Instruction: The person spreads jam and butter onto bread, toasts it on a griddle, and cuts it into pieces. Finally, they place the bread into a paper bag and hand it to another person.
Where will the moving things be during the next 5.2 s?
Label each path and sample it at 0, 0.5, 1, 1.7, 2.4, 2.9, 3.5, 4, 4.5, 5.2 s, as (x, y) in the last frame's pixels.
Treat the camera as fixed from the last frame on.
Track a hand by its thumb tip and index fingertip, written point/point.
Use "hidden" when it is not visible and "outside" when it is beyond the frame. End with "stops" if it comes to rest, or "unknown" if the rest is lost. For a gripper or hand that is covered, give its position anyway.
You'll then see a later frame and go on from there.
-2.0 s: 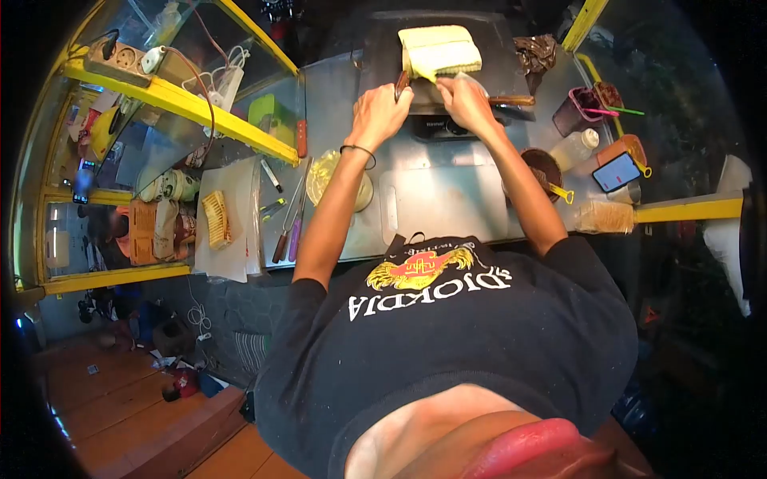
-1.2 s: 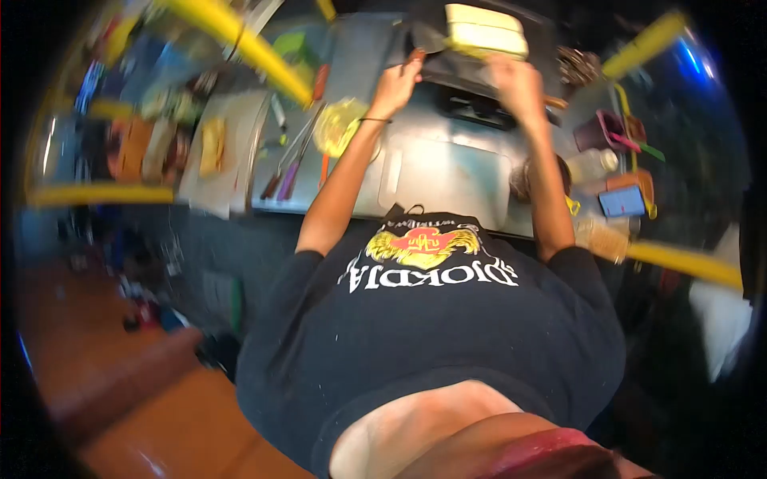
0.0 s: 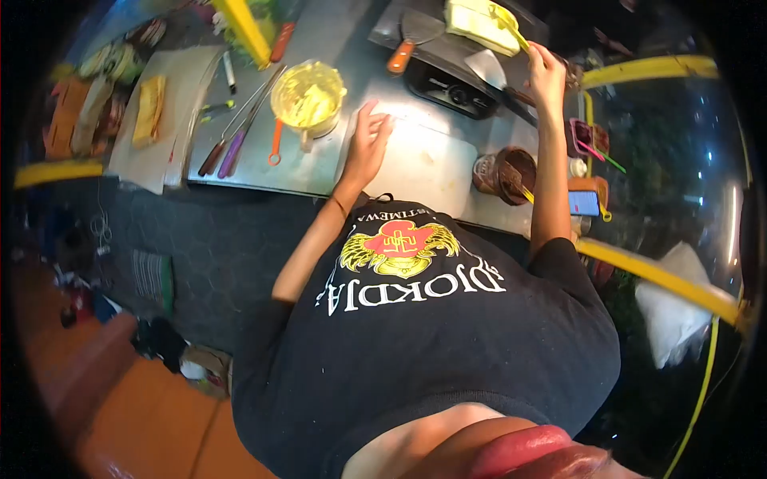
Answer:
yellow plastic spreader: (515, 32) (516, 42) (511, 49) (464, 28) (501, 12) (479, 18) (471, 14) (501, 22) (508, 35) (508, 3)
metal scraper with orange-brown handle: (411, 41) (420, 14) (435, 20) (434, 2) (437, 7) (435, 7) (431, 6) (436, 5) (451, 11) (442, 41)
pale buttered bread loaf: (482, 24) (482, 24) (482, 24) (470, 19) (471, 24) (466, 21) (475, 22) (475, 23) (485, 24) (485, 17)
left hand: (384, 115)/(381, 106) (420, 30)/(401, 38) (436, 29)/(408, 37) (447, 6)/(421, 12) (446, 11)/(420, 20) (448, 14)/(420, 25) (434, 11)/(421, 34) (445, 10)/(424, 26) (456, 26)/(433, 33) (446, 53)/(429, 67)
right hand: (529, 46)/(525, 42) (529, 52)/(522, 49) (526, 56)/(523, 51) (483, 28)/(478, 27) (522, 24)/(514, 19) (503, 23)/(494, 21) (488, 21)/(485, 19) (519, 18)/(510, 22) (522, 36)/(521, 36) (527, 17)/(522, 18)

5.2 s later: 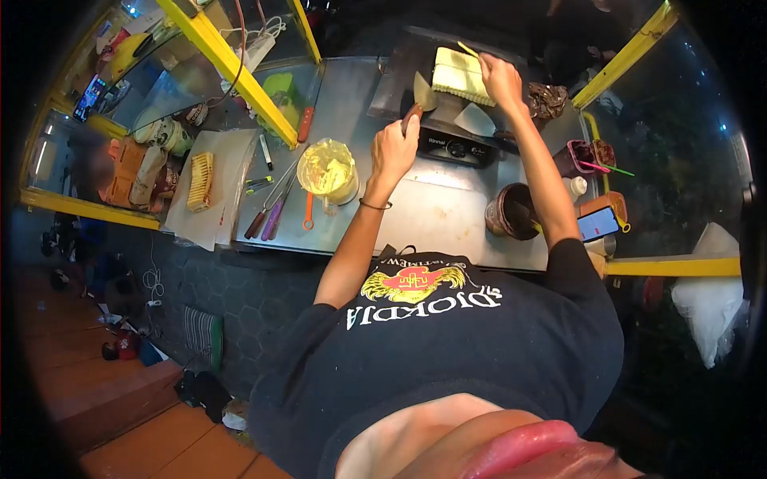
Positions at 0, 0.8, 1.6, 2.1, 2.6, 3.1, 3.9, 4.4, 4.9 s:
yellow plastic spreader: (470, 50) (490, 57) (345, 161) stops
long knife with purple handle: (280, 201) (280, 201) (280, 193) (232, 221) (224, 211) (208, 198) (227, 196) (209, 181) (190, 185)
two-pronged fork with dark wooden handle: (266, 207) (266, 207) (266, 205) (239, 229) (183, 210) (202, 198) (192, 188) (184, 184) (177, 183)
golden ridged toasted bread: (200, 181) (200, 181) (200, 181) (200, 181) (200, 181) (206, 167) (203, 161) (198, 155) (190, 162)
left hand: (418, 112)/(412, 127) (420, 113)/(421, 134) (267, 216)/(252, 208) (240, 246)/(233, 242) (182, 210)/(185, 206) (196, 207)/(198, 197) (186, 196)/(189, 188) (177, 198)/(181, 192) (170, 198)/(175, 191)
right hand: (483, 57)/(482, 59) (499, 55)/(500, 57) (326, 141)/(320, 126) (235, 241)/(240, 238) (238, 221)/(237, 227) (213, 203)/(216, 204) (235, 208)/(235, 211) (215, 197)/(221, 188) (194, 212)/(200, 200)

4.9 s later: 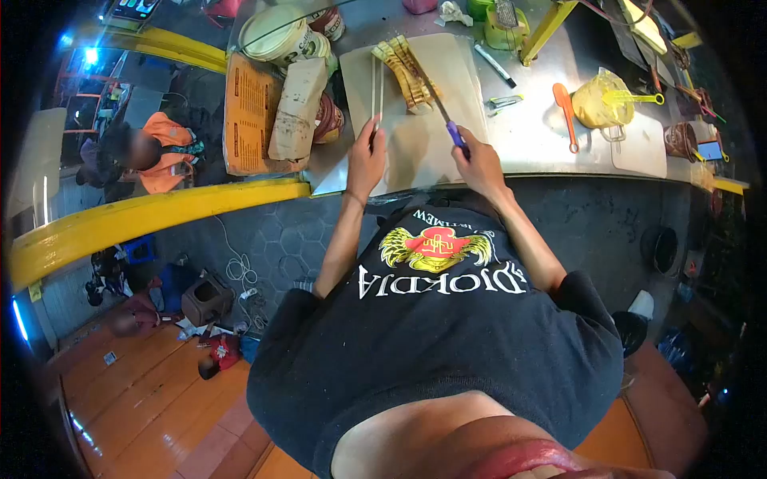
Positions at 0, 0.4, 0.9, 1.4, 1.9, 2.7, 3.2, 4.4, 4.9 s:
long knife with purple handle: (440, 105) (449, 146) (435, 104) (452, 135) (451, 143) (478, 126) (462, 123) (493, 109) (483, 121)
two-pronged fork with dark wooden handle: (376, 110) (383, 97) (402, 84) (402, 88) (407, 93) (389, 112) (429, 92) (404, 118) (314, 100)
golden ridged toasted bread: (406, 74) (405, 73) (413, 72) (414, 73) (418, 81) (424, 81) (437, 76) stops
left hand: (382, 133)/(380, 121) (384, 115)/(381, 103) (399, 96)/(400, 89) (399, 100)/(399, 96) (404, 106)/(405, 99) (393, 120)/(393, 108) (435, 115)/(425, 88) (417, 135)/(405, 120) (333, 95)/(327, 82)
right hand: (457, 146)/(458, 127) (464, 189)/(466, 164) (447, 128)/(443, 110) (461, 163)/(462, 148) (460, 171)/(460, 152) (495, 164)/(495, 140) (465, 140)/(457, 127) (512, 141)/(506, 119) (493, 157)/(494, 136)

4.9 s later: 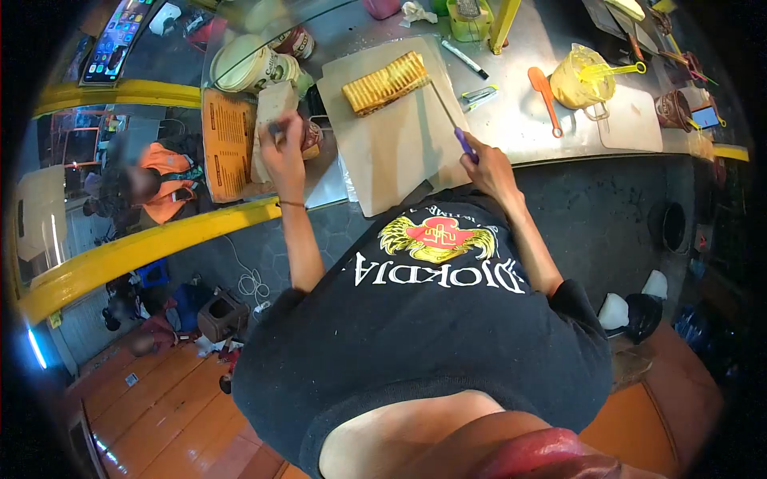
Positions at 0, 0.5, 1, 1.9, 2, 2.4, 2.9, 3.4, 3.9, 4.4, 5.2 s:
long knife with purple handle: (451, 119) (478, 151) (430, 88) (432, 109) (440, 128) (464, 148) (422, 98) (410, 101) (405, 95) (420, 123) (421, 138)
two-pronged fork with dark wooden handle: (277, 127) (360, 30) (391, 33) (387, 31) (383, 29) (377, 29) (371, 36) (362, 36) (366, 40) (363, 43) (347, 42)
left hand: (292, 120)/(287, 108) (382, 13)/(368, 36) (410, 20)/(401, 40) (405, 19)/(398, 39) (399, 19)/(394, 39) (396, 17)/(389, 39) (392, 24)/(381, 44) (380, 24)/(375, 44) (383, 33)/(382, 48) (378, 30)/(373, 50) (363, 34)/(360, 50)
right hand: (465, 155)/(464, 133) (504, 194)/(500, 167) (449, 115)/(445, 95) (448, 137)/(446, 117) (455, 150)/(453, 131) (489, 190)/(485, 164) (441, 126)/(439, 109) (425, 121)/(424, 110) (414, 111)/(415, 97) (433, 143)/(428, 119) (445, 177)/(441, 153)

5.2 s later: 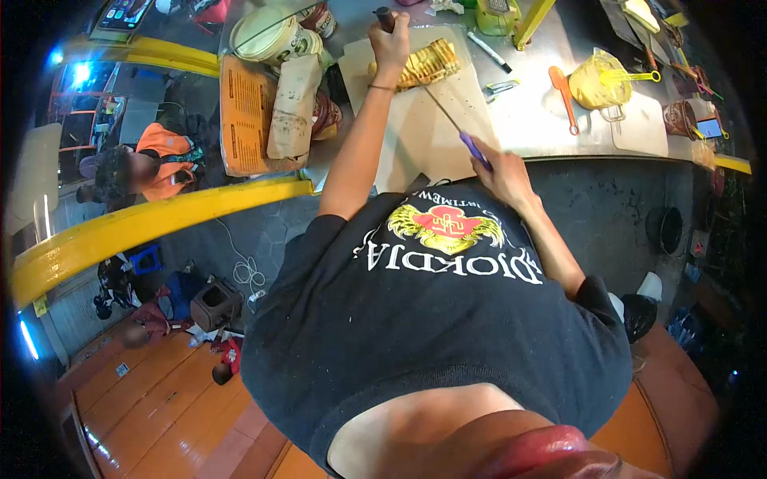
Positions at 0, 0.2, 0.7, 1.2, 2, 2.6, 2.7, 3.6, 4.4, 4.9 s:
long knife with purple handle: (453, 122) (424, 87) (434, 114) (457, 146) (417, 92) (419, 118) (408, 105) (442, 133) (533, 104) (530, 94)
two-pronged fork with dark wooden handle: (385, 20) (387, 23) (383, 26) (389, 28) (381, 28) (368, 33) (371, 29) (353, 30) (526, 116) (526, 116)
left hand: (402, 14)/(397, 29) (410, 11)/(404, 28) (399, 14)/(394, 31) (401, 19)/(398, 34) (401, 18)/(393, 36) (383, 20)/(381, 41) (388, 18)/(385, 39) (390, 14)/(383, 28) unknown
right hand: (476, 163)/(472, 139) (437, 108)/(433, 89) (447, 139)/(442, 120) (480, 185)/(476, 160) (432, 113)/(427, 96) (433, 145)/(428, 122) (417, 126)/(414, 107) (464, 170)/(454, 161) (527, 113)/(532, 120) unknown

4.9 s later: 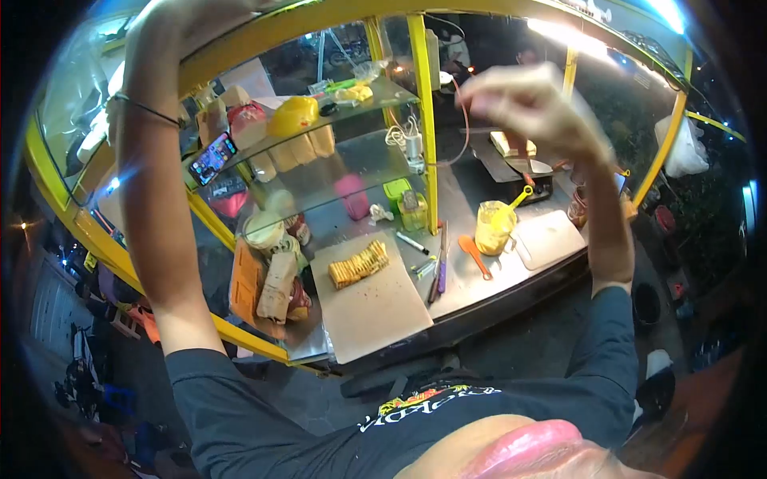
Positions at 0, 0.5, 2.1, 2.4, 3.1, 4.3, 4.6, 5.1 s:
white plastic bag: hidden hidden hidden hidden (514, 232) (317, 368) (289, 368) (257, 396)
brown paper-wrapped parcel: (277, 285) (277, 285) (277, 285) (277, 285) (277, 285) (277, 285) (277, 285) (291, 293)
right hand: (482, 109)/(477, 111) outside unknown

